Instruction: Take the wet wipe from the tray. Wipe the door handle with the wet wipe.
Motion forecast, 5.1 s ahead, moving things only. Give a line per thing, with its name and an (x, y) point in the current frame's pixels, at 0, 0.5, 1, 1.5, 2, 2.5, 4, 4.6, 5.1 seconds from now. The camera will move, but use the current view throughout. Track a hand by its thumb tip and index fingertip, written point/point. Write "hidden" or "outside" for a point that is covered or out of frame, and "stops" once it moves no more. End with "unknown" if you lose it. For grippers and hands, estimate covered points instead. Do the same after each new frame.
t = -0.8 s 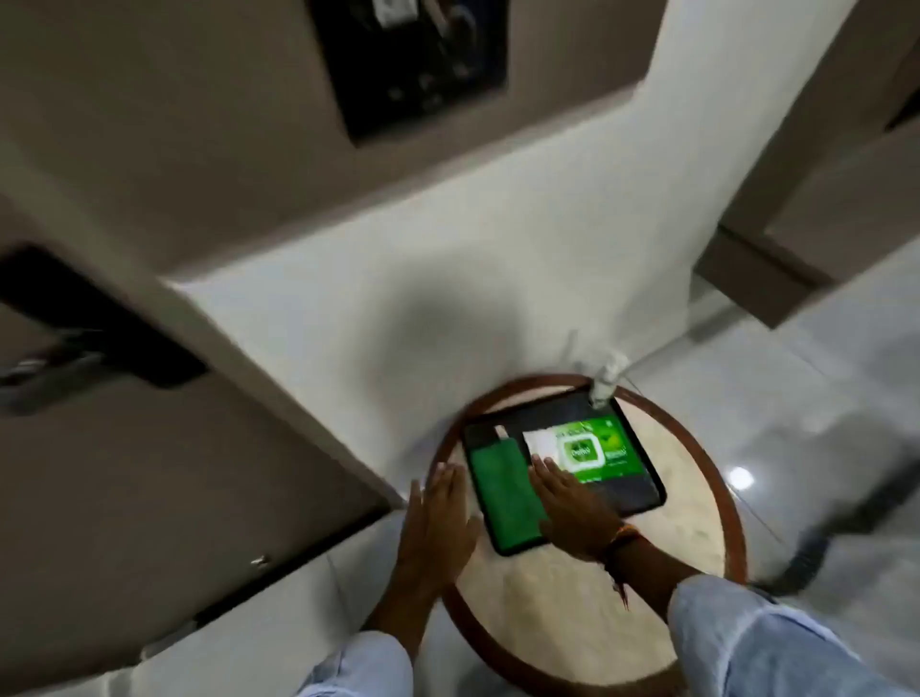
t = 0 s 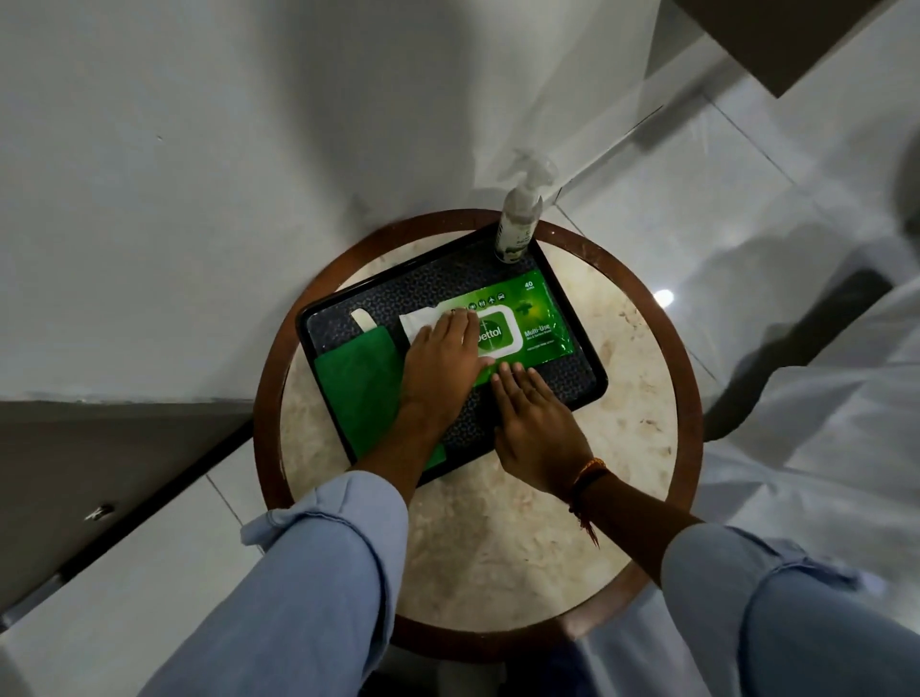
white wet wipe: hidden (488, 332) (490, 339) (301, 407) outside outside hidden hidden hidden
white flip lid of the green wipes pack: (493, 331) (478, 293) (491, 313) stops
left hand: (487, 359)/(464, 314) (464, 313)/(464, 299) (475, 342)/(473, 332) (297, 414)/(307, 419) outside outside unknown
right hand: (500, 424)/(504, 378) (496, 419)/(501, 372) (495, 422)/(501, 372) (387, 402)/(388, 403) outside outside unknown

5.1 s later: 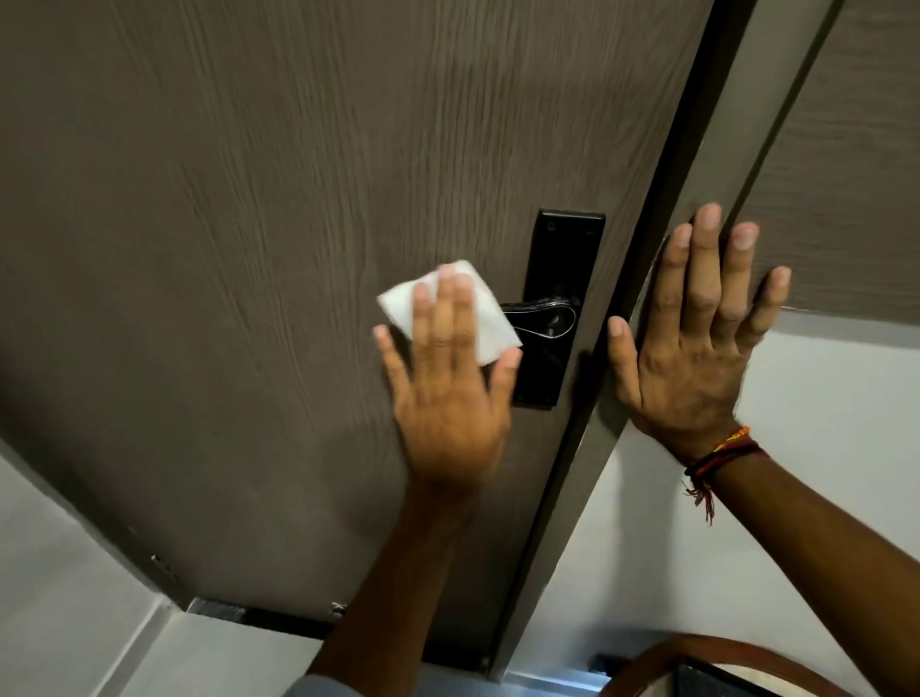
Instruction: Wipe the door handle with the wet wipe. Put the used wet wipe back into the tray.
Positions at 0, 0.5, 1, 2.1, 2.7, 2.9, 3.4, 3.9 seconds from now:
white wet wipe: (450, 312) (536, 313) (495, 315) (524, 305) (428, 309) (473, 314) (501, 316) outside
left hand: (512, 346)/(457, 285) (561, 363)/(559, 294) (567, 380)/(504, 296) (601, 395)/(560, 295) (519, 361)/(418, 279) (566, 395)/(482, 306) (492, 337)/(498, 280) outside/(656, 679)
right hand: (619, 307)/(697, 232) (620, 308)/(695, 235) (617, 309)/(694, 238) (622, 309)/(697, 237) (621, 308)/(692, 232) (624, 307)/(699, 233) (624, 306)/(698, 226) outside

